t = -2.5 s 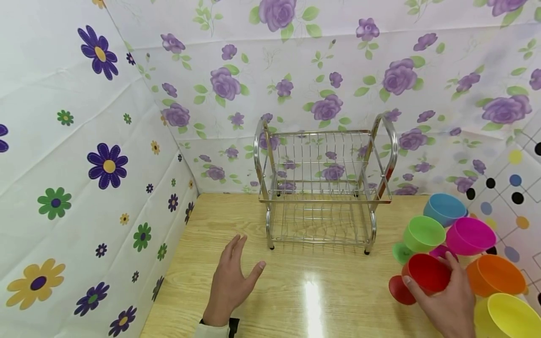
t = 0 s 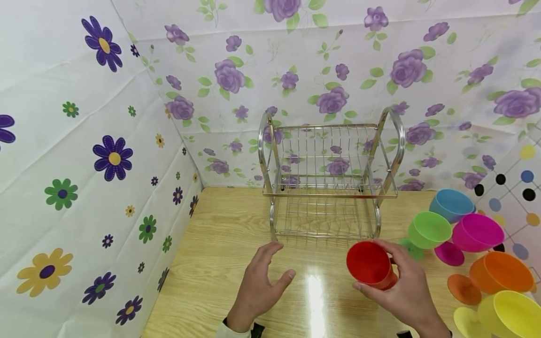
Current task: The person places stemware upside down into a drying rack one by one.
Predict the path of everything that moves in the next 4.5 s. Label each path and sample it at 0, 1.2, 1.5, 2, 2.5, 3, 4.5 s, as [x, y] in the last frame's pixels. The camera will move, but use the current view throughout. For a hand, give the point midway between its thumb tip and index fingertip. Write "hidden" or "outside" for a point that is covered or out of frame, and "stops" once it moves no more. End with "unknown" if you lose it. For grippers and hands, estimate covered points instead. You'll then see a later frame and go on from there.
red plastic goblet: [371, 266] [334, 281] [332, 281] [332, 280] [337, 269] [332, 259] [341, 263]
left hand: [285, 254] [326, 272] [323, 270] [322, 270] [311, 261] [301, 254] [307, 258]
right hand: [357, 258] [315, 275] [313, 276] [311, 275] [319, 269] [345, 261] [345, 256]

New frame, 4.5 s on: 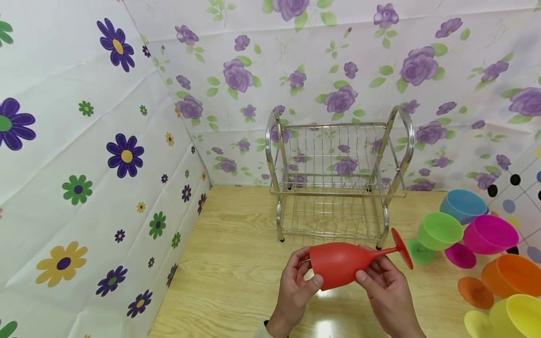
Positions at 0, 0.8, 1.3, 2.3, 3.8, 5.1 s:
red plastic goblet: [348, 262] [348, 263] [346, 258] [340, 228] [310, 168] [298, 158]
left hand: [314, 256] [314, 255] [312, 253] [276, 229] [277, 213] [277, 213]
right hand: [353, 255] [351, 255] [350, 251] [336, 223] [306, 163] [292, 157]

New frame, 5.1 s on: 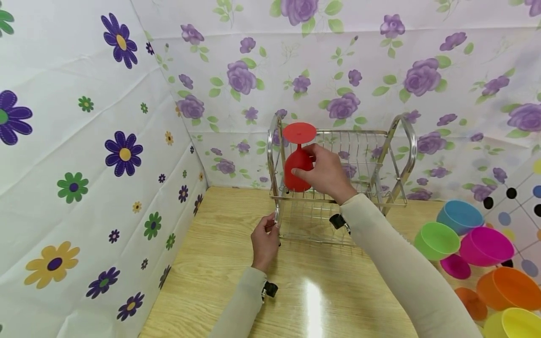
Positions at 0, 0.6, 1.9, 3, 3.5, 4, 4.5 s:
right hand: [294, 161] [297, 158] [416, 207] [443, 242] [436, 238] [431, 238] [430, 236]

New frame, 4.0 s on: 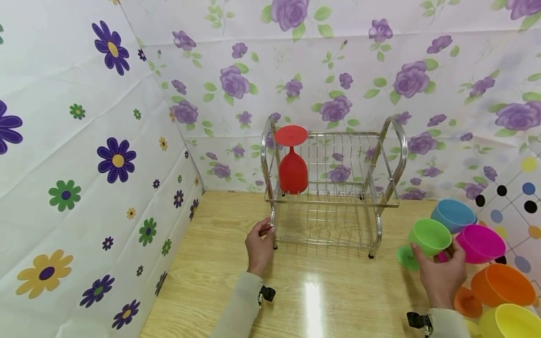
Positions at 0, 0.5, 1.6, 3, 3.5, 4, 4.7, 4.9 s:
green plastic goblet: [426, 242] [425, 242] [380, 249] [331, 274] [332, 274] [333, 266] [336, 259] [340, 261]
left hand: [270, 221] [270, 221] [284, 235] [320, 259] [320, 259] [312, 255] stops
right hand: [425, 237] [424, 235] [376, 247] [316, 269] [319, 271] [330, 268] [348, 256] [350, 254]

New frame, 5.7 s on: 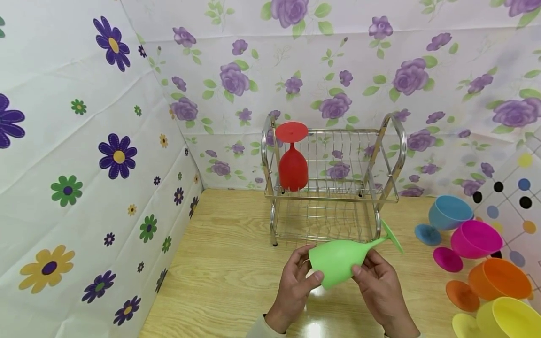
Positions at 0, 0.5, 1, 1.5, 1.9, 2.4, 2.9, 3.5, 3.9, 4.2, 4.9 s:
green plastic goblet: [345, 258] [344, 258] [346, 248] [345, 231] [344, 212] [343, 180] [332, 157] [329, 159] stops
left hand: [315, 254] [314, 253] [305, 249] [288, 237] [273, 225] [271, 218] stops
right hand: [347, 252] [346, 252] [347, 244] [345, 227] [343, 207] [340, 176] [328, 151] [323, 155] [323, 160] [323, 160] [335, 160]

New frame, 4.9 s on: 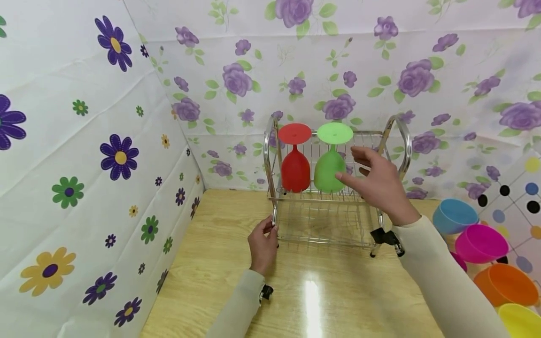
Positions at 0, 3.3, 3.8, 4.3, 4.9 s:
yellow plastic goblet: [518, 322] hidden hidden [482, 298] [410, 268]
left hand: [272, 219] [272, 221] [272, 223] [275, 228] [299, 247]

